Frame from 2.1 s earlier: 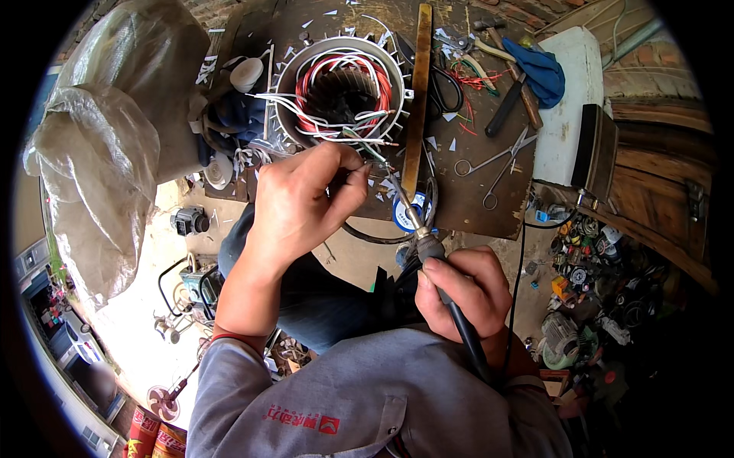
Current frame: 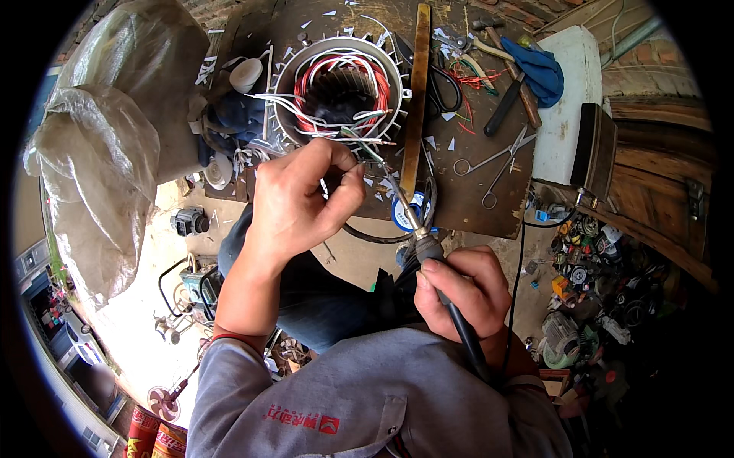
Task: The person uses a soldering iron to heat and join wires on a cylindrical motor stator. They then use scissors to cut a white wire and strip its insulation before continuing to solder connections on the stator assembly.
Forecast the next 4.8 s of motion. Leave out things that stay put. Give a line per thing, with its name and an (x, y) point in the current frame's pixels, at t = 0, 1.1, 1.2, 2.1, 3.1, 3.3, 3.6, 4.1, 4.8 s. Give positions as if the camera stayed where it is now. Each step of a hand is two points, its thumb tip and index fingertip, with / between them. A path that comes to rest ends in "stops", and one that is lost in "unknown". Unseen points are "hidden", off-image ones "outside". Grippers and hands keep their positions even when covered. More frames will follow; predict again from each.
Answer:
black-handled soldering iron: hidden (429, 250) (429, 250) (435, 253) (459, 232) (461, 235) (505, 246) (528, 237) (537, 229)
thin piece of solder wire: hidden (368, 162) (368, 162) (368, 162) (370, 167) (367, 168) (357, 177) (365, 128) (365, 136)

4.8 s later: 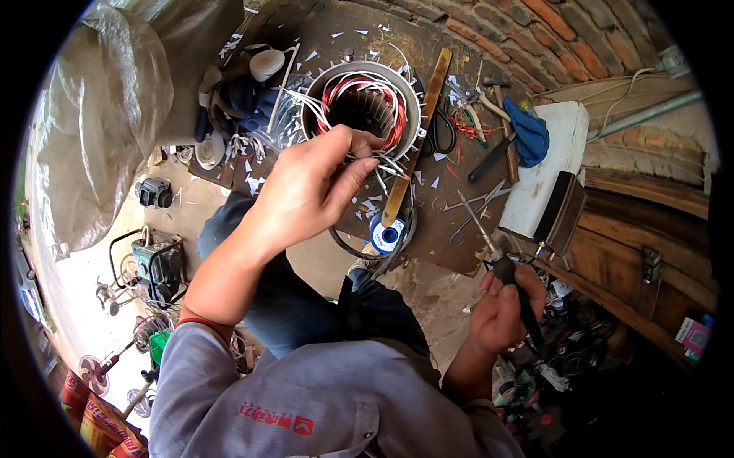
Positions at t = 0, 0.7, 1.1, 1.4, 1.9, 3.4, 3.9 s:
black-handled soldering iron: (503, 269) (502, 272) (495, 273) (492, 274) (487, 275) (480, 244) (476, 263)
thin piece of solder wire: (380, 159) (359, 182) (355, 194) (355, 186) (369, 193) (360, 210) (362, 198)
green-tipped lead wire: (380, 180) (389, 156) (389, 150) (374, 118) (387, 142) stops
white-sleeved lead wire: (391, 169) (388, 146) (383, 141) (362, 116) (381, 133) stops
left hand: (369, 160)/(360, 161) (341, 189)/(337, 187) (342, 202)/(335, 199) (341, 193)/(337, 189) (350, 200)/(353, 190) (340, 215)/(330, 209) (336, 210)/(335, 205)
right hand: (509, 291)/(518, 267) (504, 295)/(516, 273) (500, 296)/(513, 274) (495, 297)/(507, 276) (491, 298)/(504, 276) (461, 270)/(482, 247) (489, 279)/(490, 259)

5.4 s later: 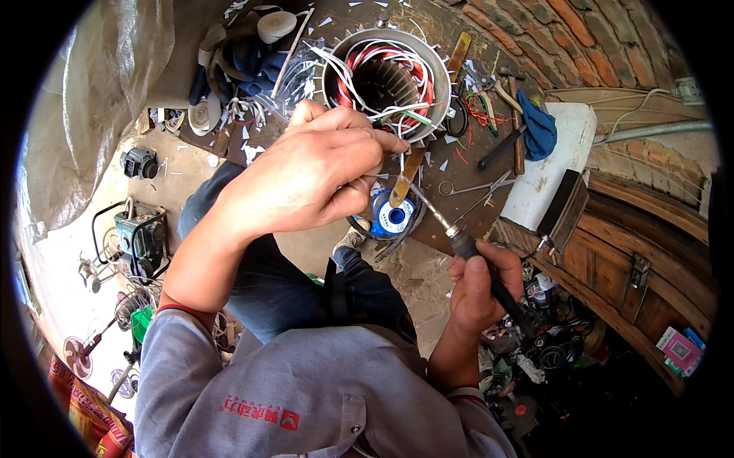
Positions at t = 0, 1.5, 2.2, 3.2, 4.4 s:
black-handled soldering iron: (463, 245) (459, 247) (457, 248) (448, 245) (447, 245)
left hand: (351, 184)/(352, 178) (361, 185)/(358, 179) (363, 185)/(359, 178) (358, 182)/(362, 176) (360, 178)/(369, 172)
right hand: (475, 262)/(481, 243) (465, 268)/(476, 248) (463, 269)/(474, 250) (449, 263)/(463, 249) (449, 261)/(462, 248)

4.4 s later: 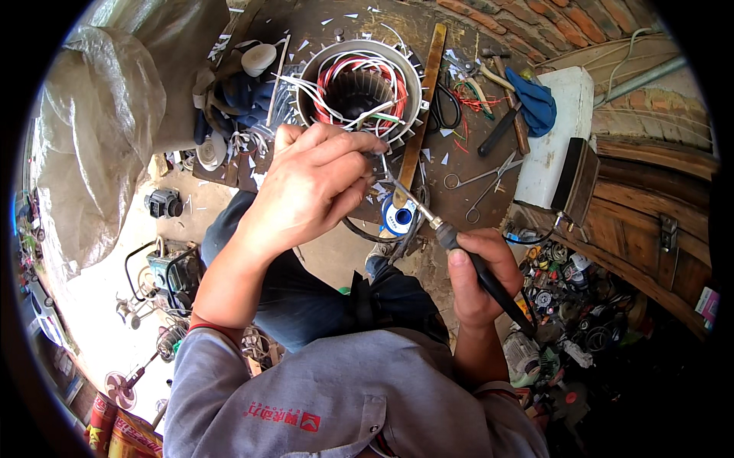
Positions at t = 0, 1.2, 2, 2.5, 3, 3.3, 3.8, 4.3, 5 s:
black-handled soldering iron: (447, 236) (492, 224) (459, 207) (491, 236) (459, 236) (452, 234) stops
thin piece of solder wire: (377, 180) (376, 189) (393, 224) (363, 192) (367, 184) stops
left hand: (352, 185)/(358, 179) (354, 194)/(351, 184) (369, 221)/(360, 213) (338, 206)/(342, 198) (334, 199)/(334, 192) stops
right hand: (453, 253)/(462, 237) (481, 253)/(499, 231) (416, 237)/(433, 219) (492, 261)/(504, 226) (463, 253)/(473, 228) (456, 251)/(466, 226) stops

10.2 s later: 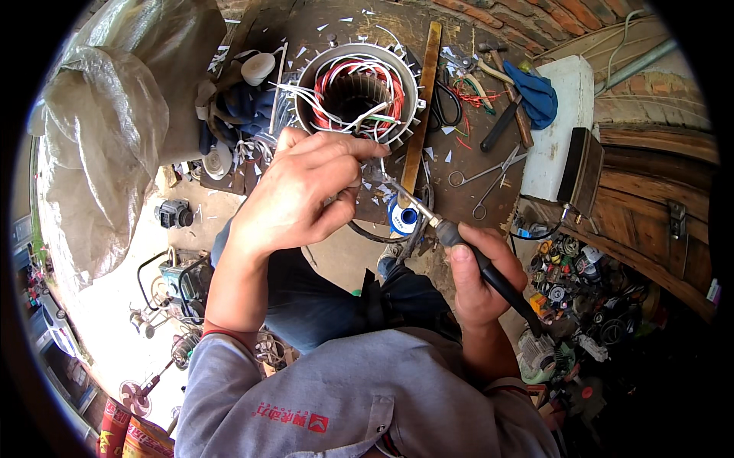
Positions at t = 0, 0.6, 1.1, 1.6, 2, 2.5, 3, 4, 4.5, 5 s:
black-handled soldering iron: (447, 234) (453, 231) (450, 232) (452, 232) (453, 232) (454, 231) (459, 231) (461, 221) (459, 220) hidden

